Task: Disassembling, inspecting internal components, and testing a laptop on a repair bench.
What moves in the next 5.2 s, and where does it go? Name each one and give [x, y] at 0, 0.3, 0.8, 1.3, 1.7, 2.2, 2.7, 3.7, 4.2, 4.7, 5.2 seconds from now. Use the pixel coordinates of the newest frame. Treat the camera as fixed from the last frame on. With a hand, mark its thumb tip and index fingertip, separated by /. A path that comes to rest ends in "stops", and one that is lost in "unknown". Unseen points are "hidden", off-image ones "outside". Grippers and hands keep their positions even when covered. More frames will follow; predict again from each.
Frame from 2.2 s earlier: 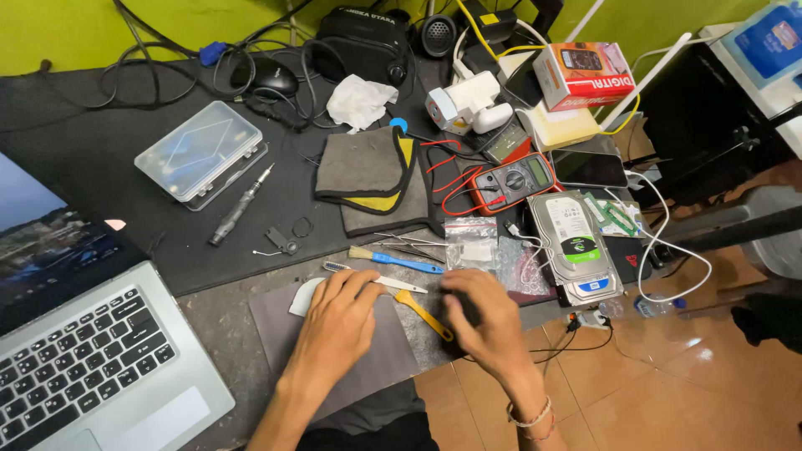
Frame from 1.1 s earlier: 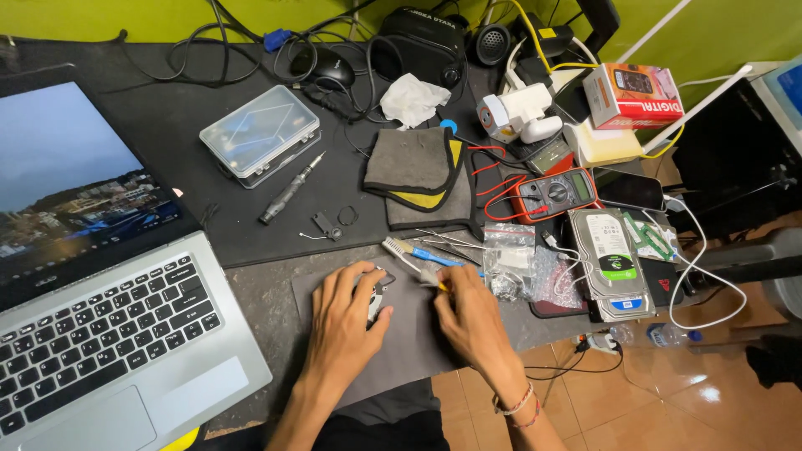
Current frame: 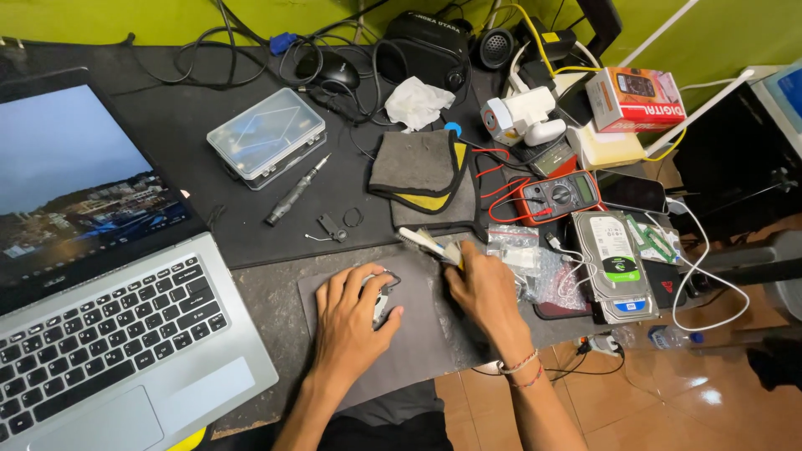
laptop cooling fan: [380, 302] [379, 302] [379, 302] [381, 302] [363, 294] stops
bunch of cleaning brushes: [441, 252] [439, 257] [441, 254] [418, 279] [401, 277] [368, 289] [287, 301] [18, 420] outside outside [20, 396]
metal tweezers: hidden hidden hidden [419, 321] [385, 310] [338, 311] [247, 325] [17, 410] outside outside [43, 384]
left hand: [397, 311]/[391, 284] [397, 312]/[392, 282] [395, 313]/[392, 284] [410, 296]/[401, 287] [377, 302]/[378, 296] [335, 319]/[348, 300] [222, 357]/[247, 325] outside/[11, 427] outside outside [13, 385]/[33, 393]
right hand: [451, 271]/[465, 264] [450, 279]/[471, 276] [446, 275]/[468, 274] [420, 294]/[435, 308] [391, 295]/[402, 327] [352, 309]/[359, 329] [282, 305]/[260, 318] [26, 417]/[57, 441] outside outside [39, 434]/[62, 447]

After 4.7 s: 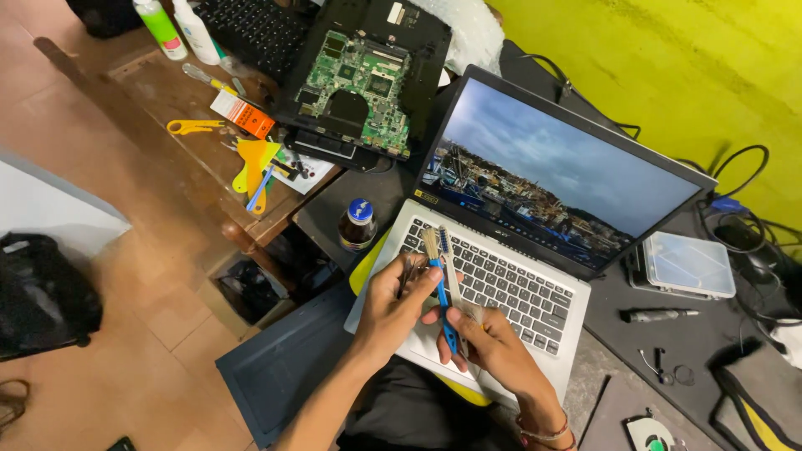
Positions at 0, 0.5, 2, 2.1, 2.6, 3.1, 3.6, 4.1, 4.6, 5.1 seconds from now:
laptop cooling fan: [652, 436] [652, 436] [665, 450] [674, 447] outside outside outside hidden hidden hidden
bunch of cleaning brushes: [446, 288] [533, 320] outside outside outside outside outside stops
metal tweezers: [406, 276] [498, 300] outside outside outside outside outside stops
grey sandpaper sheet: [637, 420] [637, 420] outside outside outside outside stops
left hand: [439, 270]/[445, 280] [546, 310]/[537, 319] outside/[706, 450] outside/[716, 446] outside outside [705, 430]/[760, 433] outside/[745, 443] outside outside
right hand: [450, 311]/[424, 327] [531, 346]/[522, 361] outside outside outside outside outside outside outside outside

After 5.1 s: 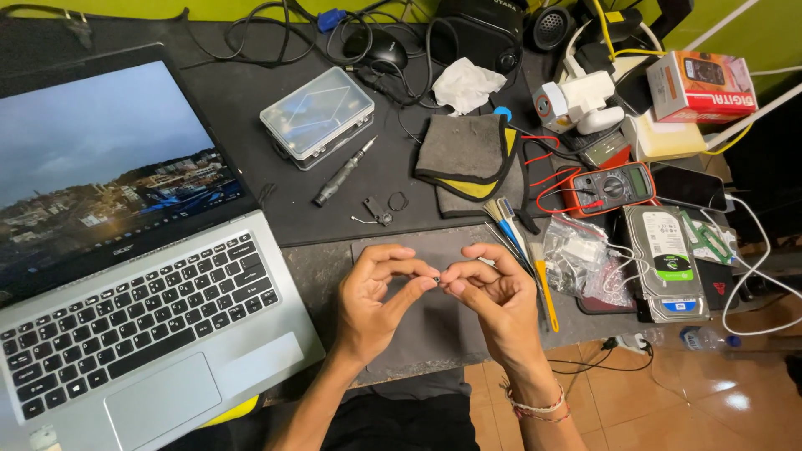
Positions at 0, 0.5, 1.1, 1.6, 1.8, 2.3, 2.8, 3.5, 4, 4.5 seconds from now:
tiny black rubber grommet: [439, 281] [432, 292] [422, 302] [423, 281] [415, 277] hidden hidden [379, 193] stops
left hand: [430, 279]/[412, 253] [432, 287]/[415, 267] [428, 289]/[410, 271] [389, 259]/[385, 239] [387, 255]/[382, 232] [382, 256]/[373, 227] [389, 231]/[396, 210] [373, 196]/[374, 187] [386, 214]/[379, 183] [379, 209]/[383, 186]
right hand: [452, 284]/[464, 251] [444, 288]/[458, 255] [437, 292]/[455, 254] [433, 277]/[452, 253] [426, 274]/[448, 247] [422, 280]/[446, 249] [429, 239]/[444, 218] [418, 207]/[434, 189] [416, 211]/[432, 197] [420, 212]/[435, 202]

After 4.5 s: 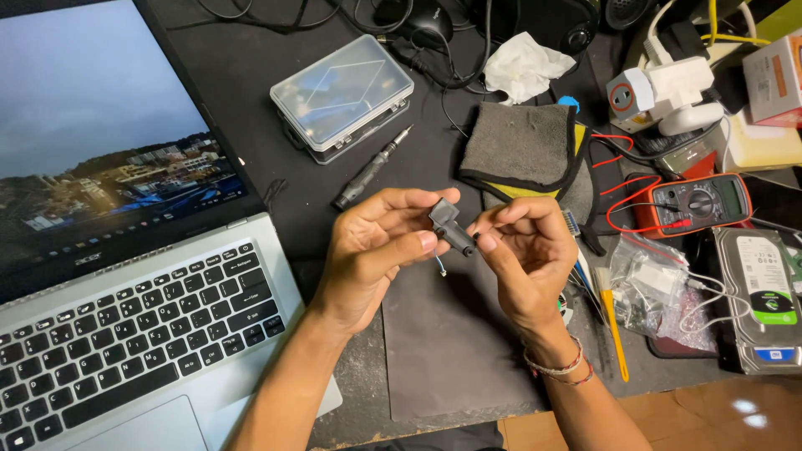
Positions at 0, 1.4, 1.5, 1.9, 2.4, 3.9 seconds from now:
small black speaker with wire: [450, 227] [461, 237] stops
tiny black rubber grommet: [476, 237] [498, 232] [500, 230] hidden hidden hidden
left hand: [437, 234]/[438, 198] [444, 229]/[439, 217] [445, 228]/[439, 217] [451, 233]/[444, 223] [451, 238]/[442, 226] [458, 238]/[450, 228]
right hand: [482, 234]/[502, 221] [502, 232]/[513, 222] [503, 233]/[520, 221] [488, 232]/[523, 217] [472, 239]/[522, 211] [473, 242]/[491, 206]

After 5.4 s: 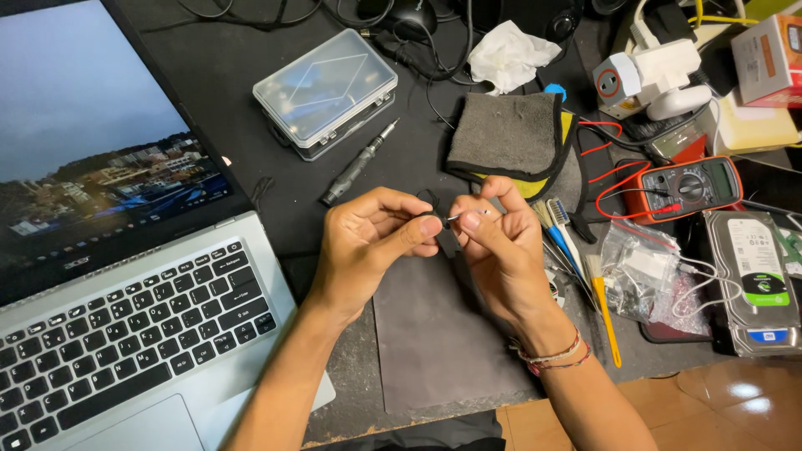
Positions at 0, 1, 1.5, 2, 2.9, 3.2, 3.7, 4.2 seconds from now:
small black speaker with wire: [445, 222] [440, 216] [521, 233] [615, 352] [555, 299] stops
black rubber band: [426, 198] [426, 198] [426, 198] [426, 198] [426, 198] [434, 223] [523, 274] [533, 273]
left hand: [434, 220]/[426, 211] [434, 210]/[424, 201] [458, 267]/[469, 264] [496, 335]/[511, 289] [435, 255]/[447, 229] [428, 259]/[456, 242] [514, 296]/[538, 292] [515, 320]/[546, 293]
right hand: [465, 219]/[485, 193] [438, 234]/[470, 195] [524, 244]/[532, 230] [606, 312]/[605, 312] [535, 361]/[545, 335] [544, 342]/[547, 327] [549, 330]/[546, 323] [556, 324]/[549, 315]

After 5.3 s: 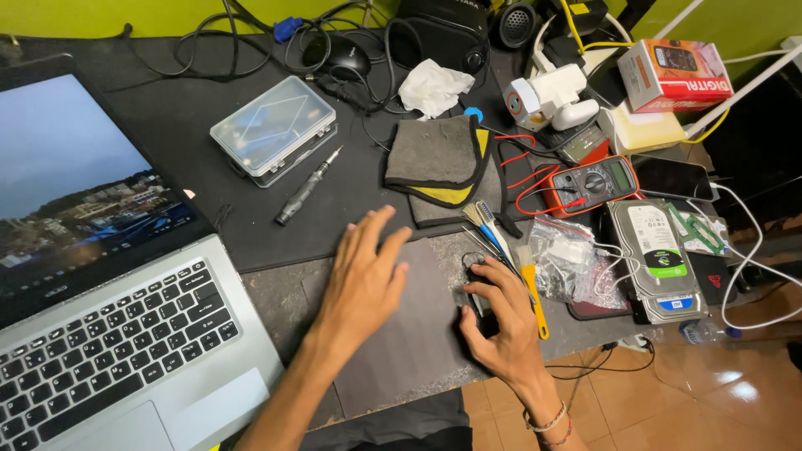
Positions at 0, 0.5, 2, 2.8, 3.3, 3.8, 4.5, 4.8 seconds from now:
silver Acer laptop: [110, 283] [110, 283] [110, 283] [110, 283] [110, 283] [110, 283] [133, 290] [133, 293]
grey precision screwdriver: [307, 188] [317, 192] [192, 308] [206, 318] [266, 274] [322, 222] [230, 250] [230, 250]
left hand: [403, 265]/[406, 233] [324, 240]/[337, 222] [193, 356]/[214, 322] [217, 365]/[244, 331] [295, 330]/[298, 308] [168, 372]/[159, 346] outside outside
right hand: [468, 304]/[464, 290] [464, 308]/[464, 294] [220, 249]/[269, 265] [247, 235]/[249, 232] [279, 280]/[279, 279] [318, 236]/[334, 220] [177, 324]/[230, 288] [167, 348]/[196, 325]

